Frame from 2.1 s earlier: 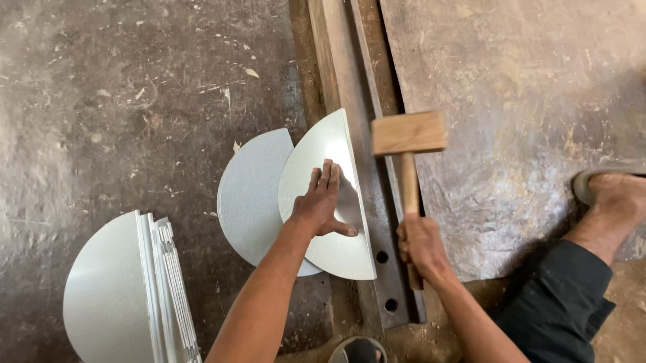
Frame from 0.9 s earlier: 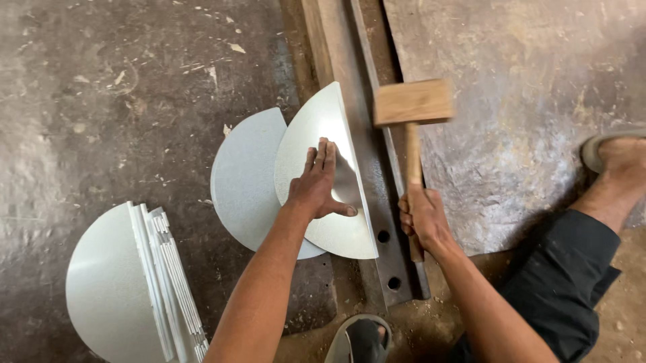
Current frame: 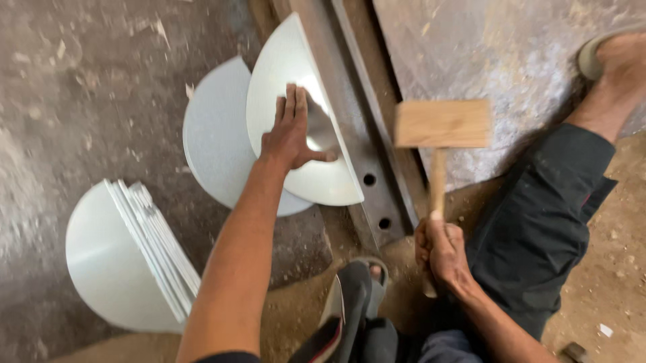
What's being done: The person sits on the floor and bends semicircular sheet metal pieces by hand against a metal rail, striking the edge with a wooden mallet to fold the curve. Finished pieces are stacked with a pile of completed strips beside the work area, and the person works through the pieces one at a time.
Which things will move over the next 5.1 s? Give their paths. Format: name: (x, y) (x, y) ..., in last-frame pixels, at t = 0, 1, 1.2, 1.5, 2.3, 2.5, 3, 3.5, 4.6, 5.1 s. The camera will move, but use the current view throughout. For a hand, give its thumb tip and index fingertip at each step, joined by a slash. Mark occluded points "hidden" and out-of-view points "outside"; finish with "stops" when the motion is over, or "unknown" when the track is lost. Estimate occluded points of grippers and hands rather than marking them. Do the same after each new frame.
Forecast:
wooden mallet: (442, 129) (454, 154) (452, 147) (446, 141) (438, 141) (438, 140) (455, 142) (456, 136) (475, 156) (462, 149)
semicircular metal sheet: (300, 119) (290, 117) (294, 119) (288, 115) (218, 155) (215, 195) (214, 183) stops
small wooden block: hidden outside outside hidden hidden hidden hidden hidden outside (487, 303)
left hand: (332, 164)/(300, 85) (306, 157)/(331, 114) (315, 145)/(327, 123) (290, 137)/(316, 110) (205, 162)/(214, 157) (183, 219)/(191, 214) (223, 236)/(210, 231) (237, 228)/(224, 223) (460, 257)/(467, 236) unknown
right hand: (428, 217)/(418, 244) (437, 207)/(427, 231) (435, 200)/(420, 227) (425, 196)/(415, 221) (406, 200)/(405, 218) (407, 202)/(407, 217) (420, 207)/(421, 213) (426, 198)/(430, 205) outside (592, 243)/(571, 233)

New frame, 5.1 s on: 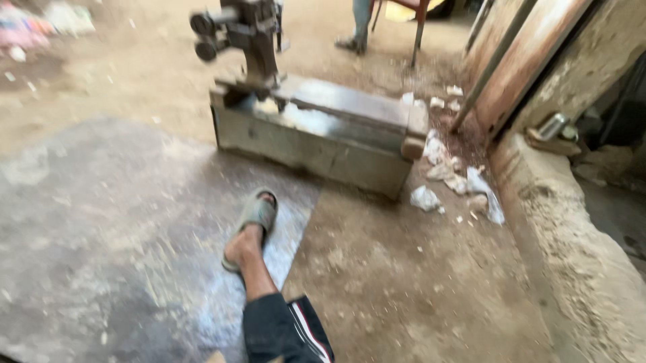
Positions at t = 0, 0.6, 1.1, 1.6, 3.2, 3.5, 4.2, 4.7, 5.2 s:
wooden mallet: outside outside (215, 355) (243, 349) (252, 354) (267, 348) (279, 332) (274, 346) (241, 361)
right hand: (325, 348)/(323, 348) outside outside/(227, 349) outside/(237, 334) (249, 335)/(266, 337) (267, 329)/(268, 329) (269, 316)/(279, 317) (271, 326)/(289, 323) outside

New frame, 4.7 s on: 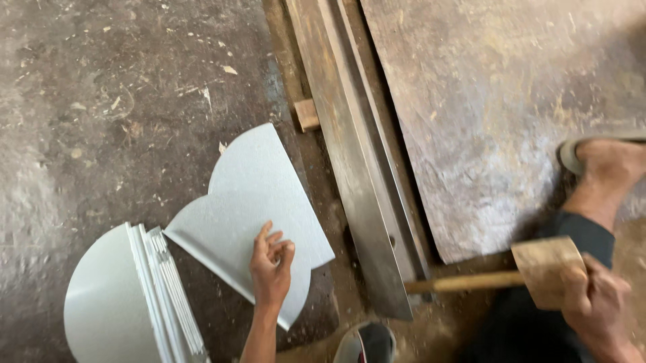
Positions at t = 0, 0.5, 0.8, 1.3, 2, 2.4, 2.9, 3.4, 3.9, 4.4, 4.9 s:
wooden mallet: (545, 272) (524, 255) (530, 250) (460, 198) (470, 208) (471, 212) (476, 218) (475, 217) (465, 221) (486, 246) (465, 256)
semicircular metal sheet: (234, 242) (234, 242) (234, 242) (234, 242) (245, 253) (331, 192) (355, 196) (341, 198) (338, 193) (341, 200) (339, 191)
left hand: (292, 242)/(270, 221) (356, 347)/(358, 321) outside/(388, 360) outside/(388, 347) (214, 264)/(192, 242) (350, 196)/(353, 161) (395, 194)/(403, 161) (386, 192)/(398, 177) (364, 163)/(359, 145) (360, 157)/(351, 138) (364, 157)/(352, 134)
right hand: (576, 264)/(580, 274) (434, 276)/(436, 268) (439, 261)/(431, 258) (431, 231)/(435, 240) (445, 253)/(447, 268) (447, 260)/(449, 276) (476, 279)/(470, 294) (478, 277)/(472, 291) (487, 325)/(476, 349) (512, 349)/outside (506, 357)/outside

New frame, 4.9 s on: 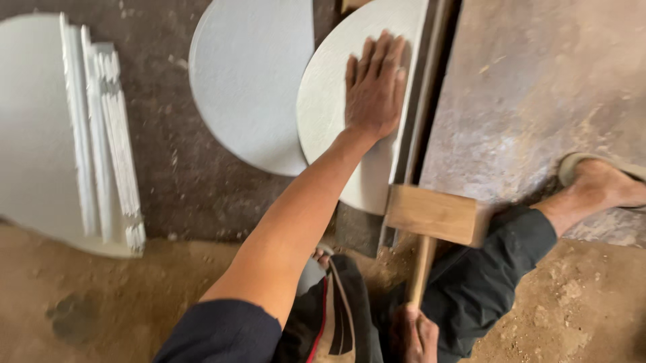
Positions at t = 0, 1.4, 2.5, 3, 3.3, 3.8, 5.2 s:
wooden mallet: (432, 218) (587, 125) (524, 85) (466, 174) (466, 174) (455, 168) (460, 167)
semicircular metal sheet: (351, 103) (356, 120) (355, 122) (367, 116) (317, 127) outside (21, 134)
semicircular metal sheet: (252, 81) (252, 81) (252, 81) (252, 81) (252, 81) (252, 81) (364, 102)
left hand: (401, 75)/(400, 39) (392, 85)/(392, 50) (386, 82)/(386, 46) (381, 115)/(397, 114) (244, 102)/(250, 105) (86, 122)/(25, 95) (276, 49)/(278, 61)
right hand: (425, 307)/(404, 315) (465, 200)/(446, 212) (469, 162)/(452, 176) (418, 207)/(407, 221) (411, 211)/(401, 228) (402, 214)/(401, 231) (415, 182)/(406, 188)

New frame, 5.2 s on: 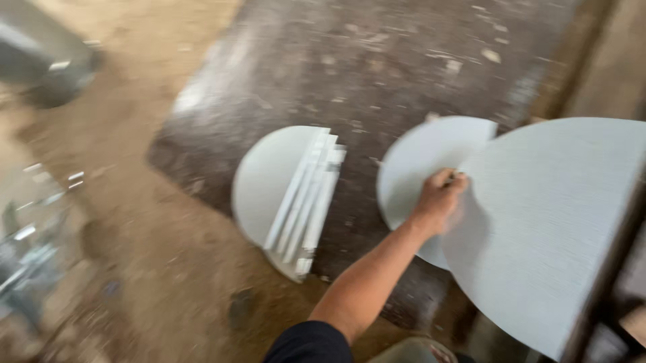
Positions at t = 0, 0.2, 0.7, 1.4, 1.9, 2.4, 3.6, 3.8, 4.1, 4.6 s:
wooden mallet: (636, 325) (636, 325) (636, 325) (636, 325) outside outside outside outside outside (614, 336)
left hand: (464, 174)/(460, 182) (487, 202)/(470, 197) (537, 250)/(537, 200) (545, 294)/(587, 263) (547, 288)/(599, 251) (549, 288)/(601, 252) (546, 286)/(590, 252) (544, 286)/(586, 253) (543, 285)/(590, 248) (546, 283)/(592, 242)
right hand: (600, 345)/(583, 349) (559, 351)/(556, 360) (552, 320)/(556, 333) (542, 320)/(552, 341) outside outside outside outside outside outside

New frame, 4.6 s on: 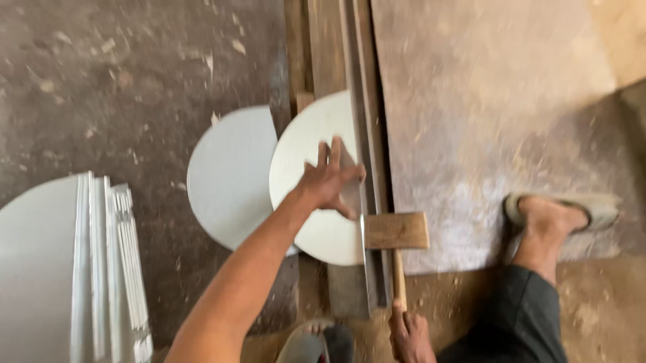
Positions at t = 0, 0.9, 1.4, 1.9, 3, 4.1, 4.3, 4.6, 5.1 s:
wooden mallet: (397, 233) (372, 93) (442, 135) (454, 91) (495, 94) (413, 235) (415, 254) (412, 245) (523, 209)
semicircular metal sheet: (318, 179) (320, 196) (321, 198) (321, 199) (319, 195) (322, 188) (320, 189) (319, 192) (318, 194)
left hand: (349, 223)/(360, 177) (357, 239)/(368, 190) (356, 239)/(368, 186) (356, 240)/(367, 191) (358, 237)/(351, 157) (349, 242)/(341, 162) (350, 240)/(343, 162) stops
right hand: (397, 300)/(399, 331) (402, 173)/(400, 191) (413, 218)/(413, 241) (424, 188)/(410, 203) (440, 218)/(425, 229) (417, 337)/(408, 349) (427, 349)/(414, 361) (417, 317)/(411, 329) (426, 282)/(411, 294)

